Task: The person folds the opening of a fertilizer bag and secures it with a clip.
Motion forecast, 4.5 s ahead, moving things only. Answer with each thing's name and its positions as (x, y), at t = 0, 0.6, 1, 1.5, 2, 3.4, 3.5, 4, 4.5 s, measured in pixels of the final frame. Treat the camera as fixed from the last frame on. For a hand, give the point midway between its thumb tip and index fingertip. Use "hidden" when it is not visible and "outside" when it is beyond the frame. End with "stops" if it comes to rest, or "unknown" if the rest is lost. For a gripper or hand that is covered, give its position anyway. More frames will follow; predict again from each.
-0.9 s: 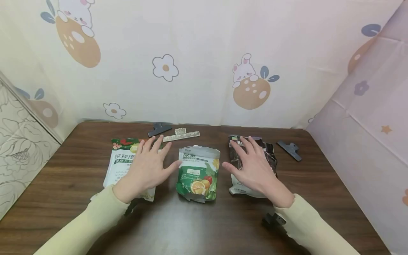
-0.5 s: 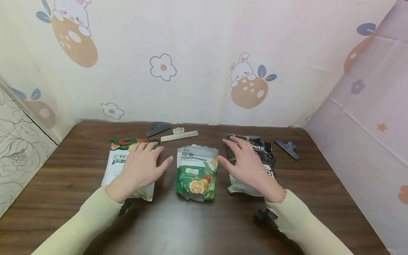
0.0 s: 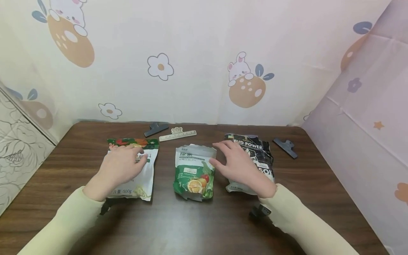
left hand: (149, 155) (125, 155) (115, 155) (114, 160) (113, 159) (113, 150) (113, 150) (113, 152) (113, 148)
right hand: (218, 153) (206, 153) (191, 153) (175, 156) (158, 152) (156, 149) (156, 148) (159, 153) (156, 153)

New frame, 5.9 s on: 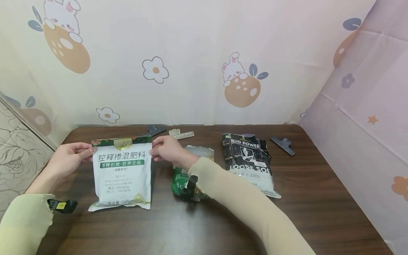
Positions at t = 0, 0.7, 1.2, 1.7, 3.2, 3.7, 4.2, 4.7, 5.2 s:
white fertilizer bag with green top: (122, 174) (124, 170) (124, 166) (123, 160) (124, 152) stops
left hand: (100, 150) (98, 147) (96, 144) (93, 138) (92, 139) (95, 135) stops
right hand: (155, 150) (156, 148) (155, 145) (154, 143) (150, 139) (151, 139) (153, 138) (153, 123) (125, 124)

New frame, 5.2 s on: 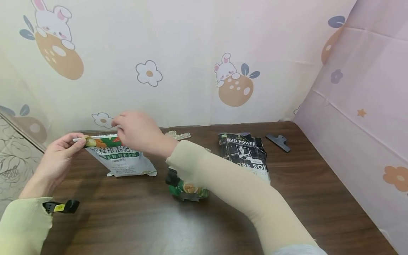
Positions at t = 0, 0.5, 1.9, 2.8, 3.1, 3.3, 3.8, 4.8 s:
left hand: (90, 140) (91, 139) (97, 140) stops
right hand: (120, 128) (109, 140) (117, 144) (128, 145) (133, 146) (133, 146) (134, 147) (148, 129)

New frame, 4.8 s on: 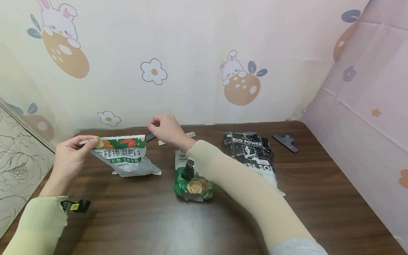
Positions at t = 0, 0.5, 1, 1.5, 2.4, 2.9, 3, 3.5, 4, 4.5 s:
black bag clip: (150, 136) (150, 136) (150, 136) (153, 135) (151, 131) (151, 129) (150, 129) (150, 123) (141, 124) (127, 131)
left hand: (103, 140) (104, 140) (104, 140) (104, 141) (105, 140) (104, 139) (105, 140) (104, 139) (110, 145) (110, 145)
right hand: (153, 128) (157, 129) (154, 130) (160, 135) (155, 130) (153, 129) (154, 129) (152, 120) (143, 121) (124, 127)

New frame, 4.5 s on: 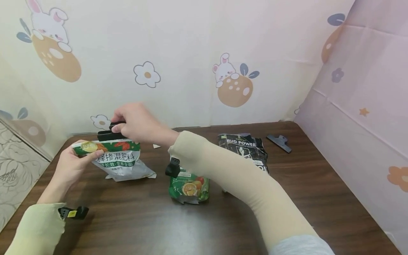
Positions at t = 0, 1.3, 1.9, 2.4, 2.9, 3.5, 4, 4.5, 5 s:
white fertilizer bag with green top: (120, 160) (121, 162) (123, 161) (122, 161) (121, 159) (122, 157) (123, 157) (122, 160) (124, 169)
black bag clip: (114, 132) (102, 143) (108, 140) (110, 139) (112, 135) (115, 132) (119, 132) (121, 132) (131, 140)
left hand: (103, 149) (106, 147) (107, 152) (108, 158) (109, 159) (110, 156) (111, 155) (111, 156) (113, 164)
right hand: (116, 130) (104, 143) (114, 138) (144, 146) (149, 158) (145, 164) (145, 165) (144, 166) (143, 171)

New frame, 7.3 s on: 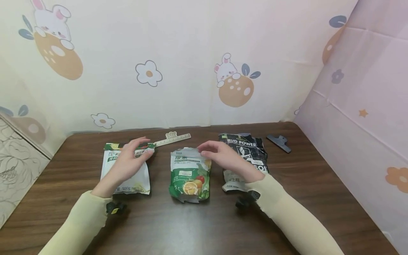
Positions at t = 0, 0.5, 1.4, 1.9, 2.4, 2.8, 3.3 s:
left hand: (156, 145) (178, 152) (178, 159) (177, 157) (177, 154) stops
right hand: (205, 152) (213, 151) (214, 154) (214, 154) (213, 151) (215, 151) (216, 146)

